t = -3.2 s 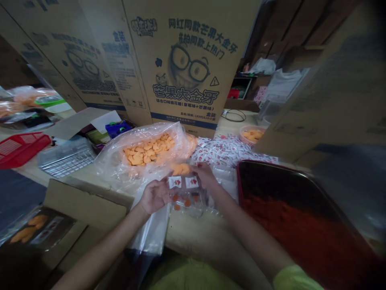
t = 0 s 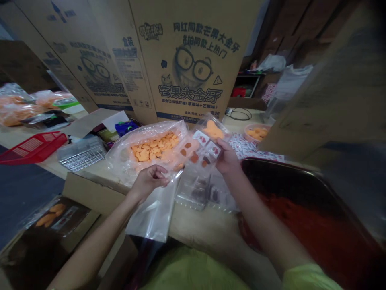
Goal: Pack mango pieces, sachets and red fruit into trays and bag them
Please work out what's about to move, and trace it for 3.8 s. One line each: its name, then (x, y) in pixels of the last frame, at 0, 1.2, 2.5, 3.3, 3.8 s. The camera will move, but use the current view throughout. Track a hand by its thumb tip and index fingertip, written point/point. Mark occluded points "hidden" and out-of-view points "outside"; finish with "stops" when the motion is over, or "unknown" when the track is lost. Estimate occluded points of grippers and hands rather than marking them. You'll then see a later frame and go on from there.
clear filled snack tray: (203, 145) (189, 146) (184, 169) (183, 179) (180, 195)
clear plastic packaging bag: (158, 203) (163, 200) (180, 180) (176, 201) (171, 212)
left hand: (171, 180)/(166, 172) (174, 179)/(169, 177) (172, 162)/(170, 156) (175, 165)/(176, 163) (179, 170)/(183, 171)
right hand: (215, 140)/(211, 136) (200, 142)/(200, 139) (191, 157)/(193, 147) (195, 161)/(199, 153) (192, 162)/(194, 163)

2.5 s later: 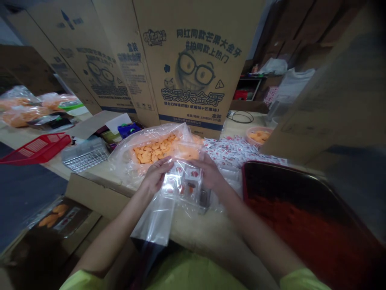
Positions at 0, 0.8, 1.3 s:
clear filled snack tray: (186, 172) (184, 182) (182, 198)
clear plastic packaging bag: (183, 184) (181, 201) (177, 210)
left hand: (174, 165)/(172, 158) (176, 167)/(178, 165) (181, 172)/(185, 174)
right hand: (193, 160)/(195, 150) (196, 163)/(201, 155) (194, 165)/(195, 166)

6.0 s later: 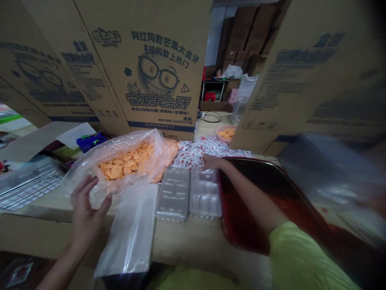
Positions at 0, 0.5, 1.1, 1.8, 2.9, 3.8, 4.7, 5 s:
clear compartment tray: (205, 192) (205, 194) (135, 213) (129, 208) (131, 213) (132, 213) (130, 212) (125, 206)
orange mango piece: hidden hidden hidden (129, 160) (128, 194) (129, 194) (129, 192) (124, 187)
left hand: (117, 193)/(106, 180) (164, 197)/(166, 186) (129, 215)/(130, 204) (110, 214)/(115, 201) (112, 221)/(119, 204) (113, 222)/(120, 204) (113, 221)/(120, 204) (108, 213)/(114, 198)
right hand: (204, 170)/(204, 164) (194, 169)/(196, 160) (142, 160)/(140, 163) (133, 163)/(128, 161) (115, 171)/(109, 172) (125, 167)/(122, 168) (137, 155)/(137, 153) (137, 150)/(138, 149)

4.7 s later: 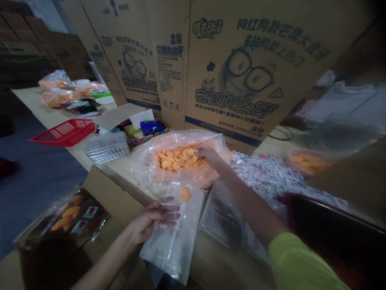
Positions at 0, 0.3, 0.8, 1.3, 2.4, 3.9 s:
clear compartment tray: (179, 212) (176, 204) (175, 201) (178, 201) (203, 214) (239, 206)
orange mango piece: (185, 193) (181, 186) (177, 181) (179, 182) (207, 197) (240, 187)
orange mango piece: (197, 152) (197, 152) (194, 167) (190, 171) (213, 197) (251, 190)
left hand: (169, 218)/(173, 200) (167, 208)/(170, 193) (166, 204)/(168, 189) (168, 204)/(170, 187) (196, 219)/(199, 200) (236, 217)/(244, 200)
right hand: (194, 155)/(194, 152) (198, 150)/(199, 150) (192, 161)/(193, 157) (188, 165)/(186, 159) (211, 195)/(208, 195) (261, 182)/(261, 181)

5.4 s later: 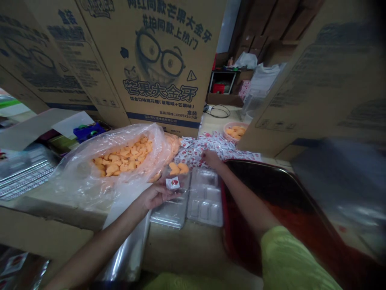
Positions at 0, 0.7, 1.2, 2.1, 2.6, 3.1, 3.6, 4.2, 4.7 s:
clear compartment tray: (176, 185) (191, 189) (197, 192) (219, 201) (217, 199) (219, 202) (222, 203) (222, 204) (219, 201)
orange mango piece: (174, 168) (184, 174) (189, 176) (212, 185) (210, 183) (212, 185) (215, 186) (214, 186) (210, 182)
orange mango piece: (183, 168) (194, 173) (199, 175) (223, 185) (220, 183) (222, 185) (226, 187) (226, 187) (221, 184)
white and red sachet: (173, 183) (182, 189) (188, 191) (211, 200) (209, 198) (210, 200) (213, 202) (213, 202) (210, 199)
white and red sachet: (203, 159) (199, 186) (206, 188) (230, 198) (227, 196) (230, 198) (233, 201) (232, 200) (229, 199)
red fruit piece: hidden hidden hidden hidden hidden hidden (245, 228) (231, 230) (224, 222)
left hand: (170, 194)/(177, 175) (178, 201)/(185, 182) (184, 204)/(190, 182) (208, 213)/(214, 189) (206, 211)/(212, 187) (208, 212)/(214, 191) (210, 215)/(217, 192) (211, 215)/(217, 191) (208, 211)/(212, 186)
right hand: (204, 158)/(202, 158) (224, 167)/(222, 167) (252, 175)/(247, 174) (256, 223)/(253, 222) (254, 257)/(246, 252) (265, 243)/(262, 244) (249, 234)/(246, 233) (227, 225)/(228, 222) (263, 258)/(257, 252)

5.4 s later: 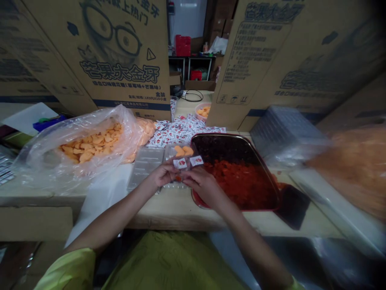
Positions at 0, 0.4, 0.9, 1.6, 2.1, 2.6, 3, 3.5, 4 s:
clear compartment tray: (187, 164) (184, 163) (179, 163) (172, 166) (157, 167) (136, 182) stops
orange mango piece: (179, 151) (175, 150) (170, 149) (164, 152) (150, 153) (128, 168) stops
orange mango piece: (188, 151) (184, 150) (179, 149) (173, 151) (159, 152) (139, 167) (136, 166) (138, 164) (140, 164)
white and red sachet: (180, 164) (177, 163) (172, 162) (164, 165) (150, 167) (126, 183) stops
white and red sachet: (197, 161) (193, 160) (188, 159) (182, 161) (167, 161) (146, 178) stops
red fruit piece: (187, 177) (188, 178) (183, 176) (176, 180) (163, 188) (150, 196) stops
red fruit piece: (182, 177) (177, 179) (173, 179) (164, 184) (145, 194) (124, 205) (122, 203) stops
red fruit piece: hidden hidden hidden (184, 176) (152, 186) (137, 201) (134, 200) stops
left hand: (178, 172)/(183, 154) (175, 171)/(179, 154) (170, 171)/(175, 155) (163, 174)/(168, 156) (149, 176)/(153, 159) (122, 196)/(130, 174) stops
right hand: (188, 178)/(181, 176) (220, 199)/(217, 195) (227, 201)/(217, 201) (189, 174)/(183, 177) (150, 182)/(150, 186) (159, 147)/(155, 144) (154, 150)/(151, 147) stops

